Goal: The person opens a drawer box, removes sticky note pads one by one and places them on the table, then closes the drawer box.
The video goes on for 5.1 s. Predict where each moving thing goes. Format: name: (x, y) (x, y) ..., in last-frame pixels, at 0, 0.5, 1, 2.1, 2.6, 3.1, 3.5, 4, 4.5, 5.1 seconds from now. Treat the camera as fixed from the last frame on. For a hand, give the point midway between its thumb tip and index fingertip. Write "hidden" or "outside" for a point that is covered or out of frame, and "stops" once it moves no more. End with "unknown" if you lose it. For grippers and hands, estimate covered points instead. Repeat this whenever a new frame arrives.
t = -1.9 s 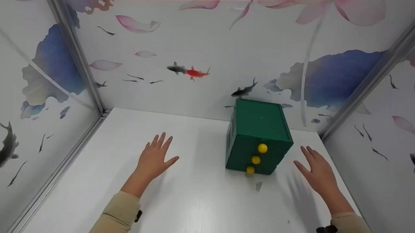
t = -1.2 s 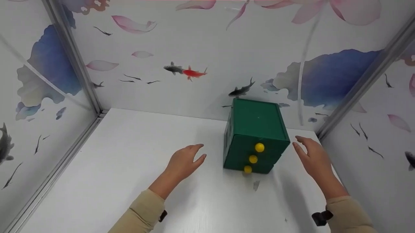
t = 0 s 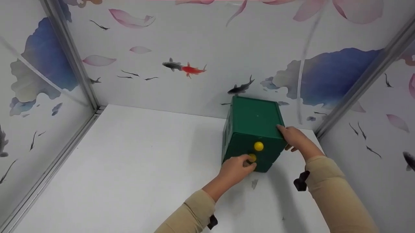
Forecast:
green top drawer with yellow knob: (258, 144) (258, 144) (256, 141) (257, 144) (256, 145) (253, 143) (252, 146) (252, 148) (252, 150) (253, 153)
left hand: (257, 163) (264, 154) (261, 144) (265, 150) (262, 152) (257, 149) (259, 154) (259, 158) (259, 162) (259, 167)
right hand: (281, 131) (281, 128) (277, 125) stops

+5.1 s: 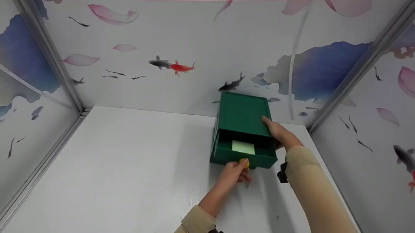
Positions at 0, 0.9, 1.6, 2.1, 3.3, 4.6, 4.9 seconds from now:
green top drawer with yellow knob: (244, 152) (244, 157) (245, 161) (245, 164) (244, 167) stops
left hand: (251, 166) (251, 174) (251, 181) (251, 187) (252, 194) (248, 166) (241, 168)

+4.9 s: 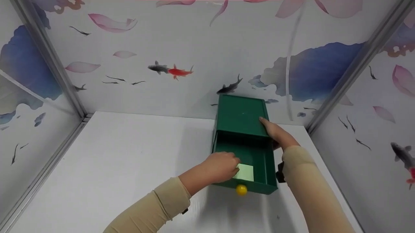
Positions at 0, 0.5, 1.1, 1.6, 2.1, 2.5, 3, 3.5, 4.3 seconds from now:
light green sticky note pad: (244, 172) (246, 173) (249, 171) (248, 172) (250, 176) (247, 162) (230, 147) (200, 143) (182, 148)
left hand: (240, 169) (239, 170) (244, 165) (244, 168) (244, 163) (236, 148) (220, 138) (198, 134) (177, 140)

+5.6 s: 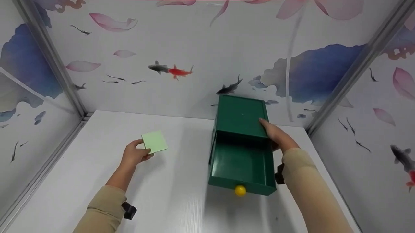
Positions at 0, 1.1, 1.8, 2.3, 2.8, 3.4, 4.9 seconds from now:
left hand: (151, 146) (149, 147) (146, 149) (144, 148) (163, 144) (193, 148) (216, 171)

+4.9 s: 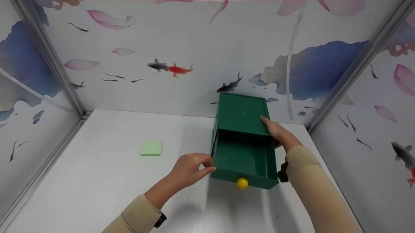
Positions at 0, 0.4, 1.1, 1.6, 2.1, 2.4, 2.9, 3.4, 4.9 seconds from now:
green top drawer with yellow knob: (244, 164) (246, 160) (245, 151) (245, 146) (244, 143) (244, 142) stops
left hand: (217, 170) (220, 163) (221, 150) (222, 141) (222, 136) (221, 134) (221, 131) (220, 128) (240, 161)

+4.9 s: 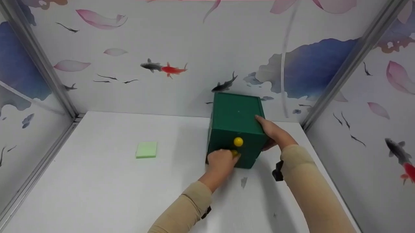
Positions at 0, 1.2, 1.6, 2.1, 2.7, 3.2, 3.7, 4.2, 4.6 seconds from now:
green middle drawer with yellow knob: (236, 153) (236, 154) (235, 157) (234, 160) (234, 163) (234, 165) (234, 167) (234, 169) (234, 172)
left hand: (236, 161) (236, 165) (237, 169) (237, 174) (236, 180) (235, 183) (235, 187) (235, 190) (236, 195)

